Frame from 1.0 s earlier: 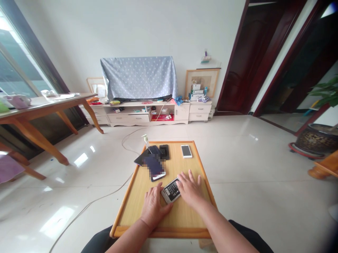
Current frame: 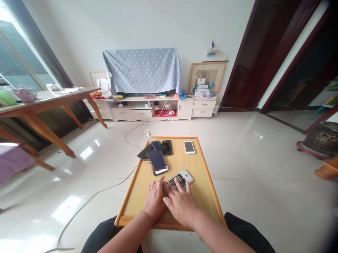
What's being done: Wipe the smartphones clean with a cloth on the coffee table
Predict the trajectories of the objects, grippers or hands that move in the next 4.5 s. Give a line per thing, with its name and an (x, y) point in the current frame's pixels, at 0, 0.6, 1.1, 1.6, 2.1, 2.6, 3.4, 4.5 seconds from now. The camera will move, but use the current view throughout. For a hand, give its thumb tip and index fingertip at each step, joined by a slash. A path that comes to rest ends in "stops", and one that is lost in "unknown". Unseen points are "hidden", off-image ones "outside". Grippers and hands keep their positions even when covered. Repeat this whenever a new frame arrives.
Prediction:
white smartphone with exposed battery: (178, 183) (177, 184) (176, 184) (179, 182) (177, 184) (178, 185) (180, 177) (187, 150)
small gray cloth: (167, 186) (186, 186) (180, 187) (167, 187) hidden hidden (191, 184) (207, 173)
left hand: (167, 195)/(165, 179) (171, 197)/(167, 180) (171, 197)/(167, 180) (167, 195)/(165, 179) (171, 197)/(167, 180) (174, 198)/(170, 182) (174, 188)/(175, 188) (188, 152)/(188, 154)
right hand: (167, 197)/(165, 186) (184, 191)/(185, 181) (178, 190)/(178, 181) (168, 191)/(164, 183) (188, 186)/(189, 175) (199, 186)/(196, 186) (194, 174)/(193, 170) (211, 164)/(208, 166)

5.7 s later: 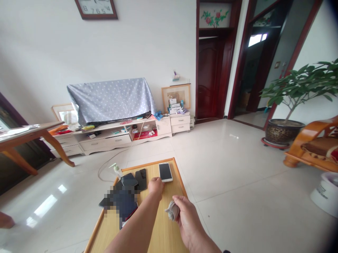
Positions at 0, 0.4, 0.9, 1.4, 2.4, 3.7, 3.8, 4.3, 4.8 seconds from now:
red smartphone with dark blue screen: (125, 204) (125, 204) (125, 200) (124, 199) (123, 206) outside outside outside outside
small gray cloth: (172, 210) (172, 211) (161, 227) (157, 230) (157, 235) hidden hidden outside outside
left hand: (162, 176)/(161, 177) (162, 178)/(161, 179) (134, 198)/(119, 194) (129, 202)/(110, 200) (116, 205)/(109, 205) outside outside outside outside
right hand: (174, 196)/(175, 201) (174, 197)/(174, 201) (163, 211)/(163, 214) (158, 214)/(159, 219) (159, 216)/(160, 222) outside outside outside outside

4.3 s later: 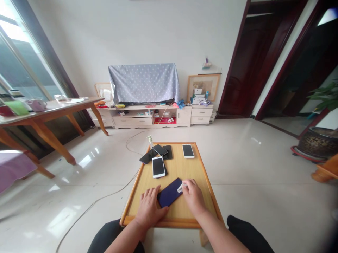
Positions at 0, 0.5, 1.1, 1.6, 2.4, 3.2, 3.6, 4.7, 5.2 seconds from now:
red smartphone with dark blue screen: (170, 193) (163, 199) (156, 205) (155, 203) (153, 202) (154, 199) (154, 199) (158, 197) (157, 195)
small gray cloth: (181, 188) (169, 198) (167, 198) (168, 193) (166, 187) (169, 189) (165, 189) (157, 196) (154, 199)
left hand: (164, 207)/(161, 186) (158, 210)/(155, 191) (155, 214)/(153, 195) (154, 213)/(152, 194) (153, 212)/(152, 193) (154, 211)/(151, 190) (154, 211)/(151, 190) (154, 207)/(152, 189) (154, 206)/(152, 189)
right hand: (185, 186)/(182, 184) (170, 205)/(169, 195) (170, 201)/(171, 190) (166, 202)/(166, 195) (165, 193)/(164, 189) (168, 199)/(167, 193) (165, 198)/(163, 194) (160, 200)/(157, 194) (158, 201)/(156, 194)

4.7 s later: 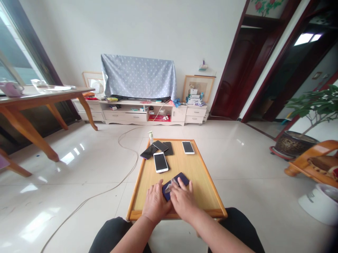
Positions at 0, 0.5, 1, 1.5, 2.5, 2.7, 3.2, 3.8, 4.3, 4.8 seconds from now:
small gray cloth: (169, 188) (166, 191) (174, 192) (167, 191) (182, 183) (182, 182) (188, 174) (181, 182) (185, 185) (185, 185)
left hand: (166, 198)/(163, 181) (166, 197)/(163, 181) (167, 199)/(164, 182) (165, 197)/(163, 182) (168, 197)/(167, 188) (171, 195)/(169, 190) (164, 191)/(166, 186) (162, 186)/(163, 185) (165, 190)/(165, 190) (170, 202)/(166, 187)
right hand: (173, 191)/(168, 186) (171, 192)/(167, 186) (179, 197)/(174, 190) (169, 198)/(163, 193) (187, 189)/(181, 183) (187, 187)/(181, 184) (194, 177)/(188, 175) (186, 186)/(182, 184) (190, 186)/(184, 187) (190, 184)/(187, 185)

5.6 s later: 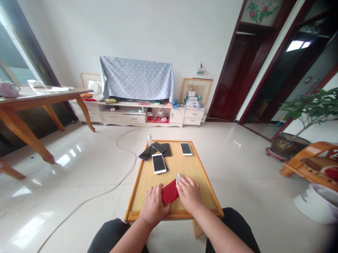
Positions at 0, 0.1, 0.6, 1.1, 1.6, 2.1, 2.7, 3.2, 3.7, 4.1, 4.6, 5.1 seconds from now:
red smartphone with dark blue screen: (171, 191) (171, 191) (173, 188) (172, 190) (173, 189) (173, 189) (171, 189) (172, 189) (176, 188) (178, 188) (180, 184) (179, 184)
small gray cloth: (178, 179) (172, 186) (164, 190) (171, 186) (181, 185) (177, 186) (179, 177) (180, 174) (188, 182) (189, 180) (191, 176) (187, 173)
right hand: (179, 187)/(176, 182) (176, 189)/(173, 185) (168, 194)/(164, 190) (175, 192)/(172, 187) (182, 196)/(180, 191) (183, 186)/(182, 188) (183, 179)/(181, 181) (183, 179)/(179, 179) (194, 184)/(191, 184) (193, 182)/(193, 183) (191, 173)/(189, 177) (188, 172)/(185, 177)

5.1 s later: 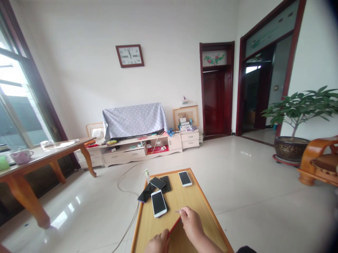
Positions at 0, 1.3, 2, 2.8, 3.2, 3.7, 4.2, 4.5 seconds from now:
red smartphone with dark blue screen: (174, 227) (175, 227) (174, 213) (178, 219) (176, 212) (178, 210) (182, 234) (180, 225)
small gray cloth: (180, 212) (179, 198) (172, 221) (189, 195) (184, 217) (185, 221) (190, 230) (192, 224)
left hand: (167, 238)/(169, 237) (172, 232)/(175, 223) (168, 228)/(171, 221) (173, 231)/(174, 222) (171, 226)/(173, 220) (174, 227)/(177, 220) (175, 222)/(176, 227) (172, 213)/(174, 214)
right hand: (180, 211)/(178, 217) (178, 213)/(176, 196) (177, 237)/(172, 215) (192, 194)/(189, 190) (185, 212)/(180, 214) (185, 217)/(179, 219) (189, 227)/(186, 235) (192, 220)/(188, 228)

